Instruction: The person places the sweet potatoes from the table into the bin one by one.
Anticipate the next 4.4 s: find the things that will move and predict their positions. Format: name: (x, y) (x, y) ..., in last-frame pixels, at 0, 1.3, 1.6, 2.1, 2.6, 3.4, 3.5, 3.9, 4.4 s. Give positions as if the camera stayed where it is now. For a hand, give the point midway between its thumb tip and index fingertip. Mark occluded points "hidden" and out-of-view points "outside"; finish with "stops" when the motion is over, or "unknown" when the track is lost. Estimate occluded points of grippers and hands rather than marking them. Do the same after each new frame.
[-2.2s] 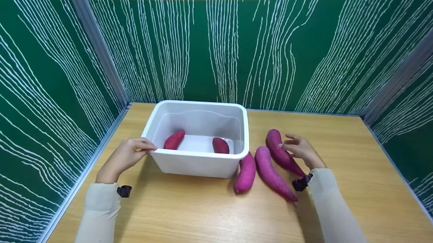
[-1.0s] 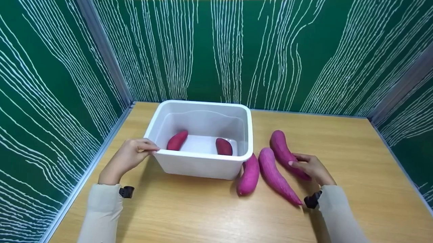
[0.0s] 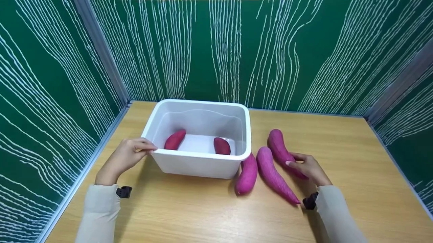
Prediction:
long purple sweet potato: (283, 156) (284, 157) (285, 157) (285, 152) (285, 146) (281, 136) (281, 135) (278, 130) (271, 125)
right hand: (296, 156) (295, 156) (296, 154) (297, 150) (298, 145) (295, 134) (295, 134) (292, 130) (284, 124)

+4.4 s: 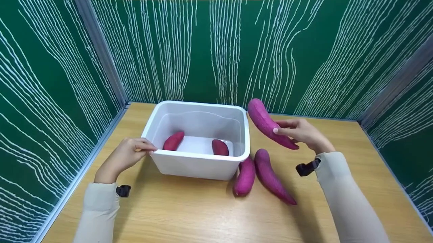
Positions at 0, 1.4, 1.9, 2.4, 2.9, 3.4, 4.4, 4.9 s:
long purple sweet potato: (269, 127) (246, 118) (235, 119) (227, 118) (218, 118) (210, 122) (209, 135) (207, 146)
right hand: (281, 126) (259, 118) (249, 118) (242, 118) (232, 118) (226, 120) (224, 124) (226, 126)

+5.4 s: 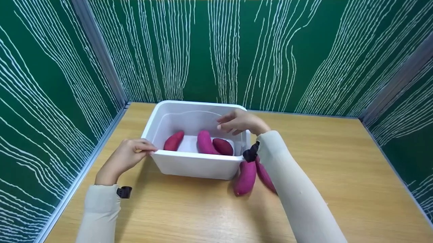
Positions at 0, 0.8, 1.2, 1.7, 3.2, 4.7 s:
right hand: (226, 125) (234, 121) (242, 120) (255, 121) (275, 148) (273, 161)

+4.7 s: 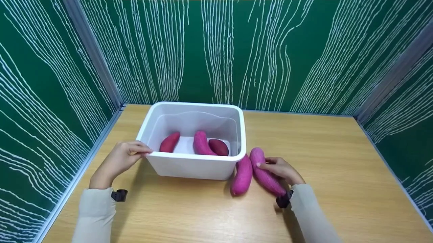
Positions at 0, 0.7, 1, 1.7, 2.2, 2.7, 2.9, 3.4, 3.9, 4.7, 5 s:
long pointed purple sweet potato: (266, 178) (265, 178) (265, 178) (266, 177) (266, 175) (268, 170) (269, 167) (270, 160) (270, 152) (266, 136) (262, 131)
right hand: (269, 160) (267, 162) (267, 163) (268, 161) (270, 158) (271, 152) (272, 149) (275, 143) (273, 134) (268, 121) (263, 115)

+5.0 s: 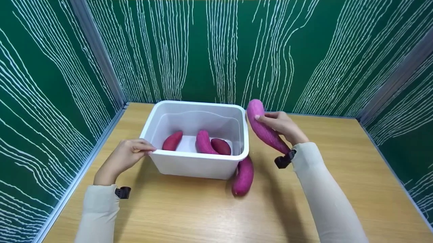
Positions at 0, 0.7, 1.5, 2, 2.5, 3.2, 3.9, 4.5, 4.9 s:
long pointed purple sweet potato: (265, 131) (253, 122) (234, 117) (224, 117) (215, 117) (209, 121) (204, 122) (203, 123) (194, 139)
right hand: (266, 116) (254, 108) (236, 104) (225, 105) (216, 107) (208, 112) stops

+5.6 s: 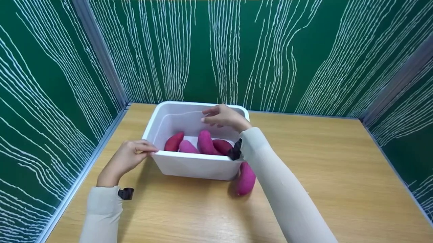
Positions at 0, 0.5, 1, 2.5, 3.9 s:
right hand: (210, 116) (214, 115) (224, 111) (259, 126) (259, 155)

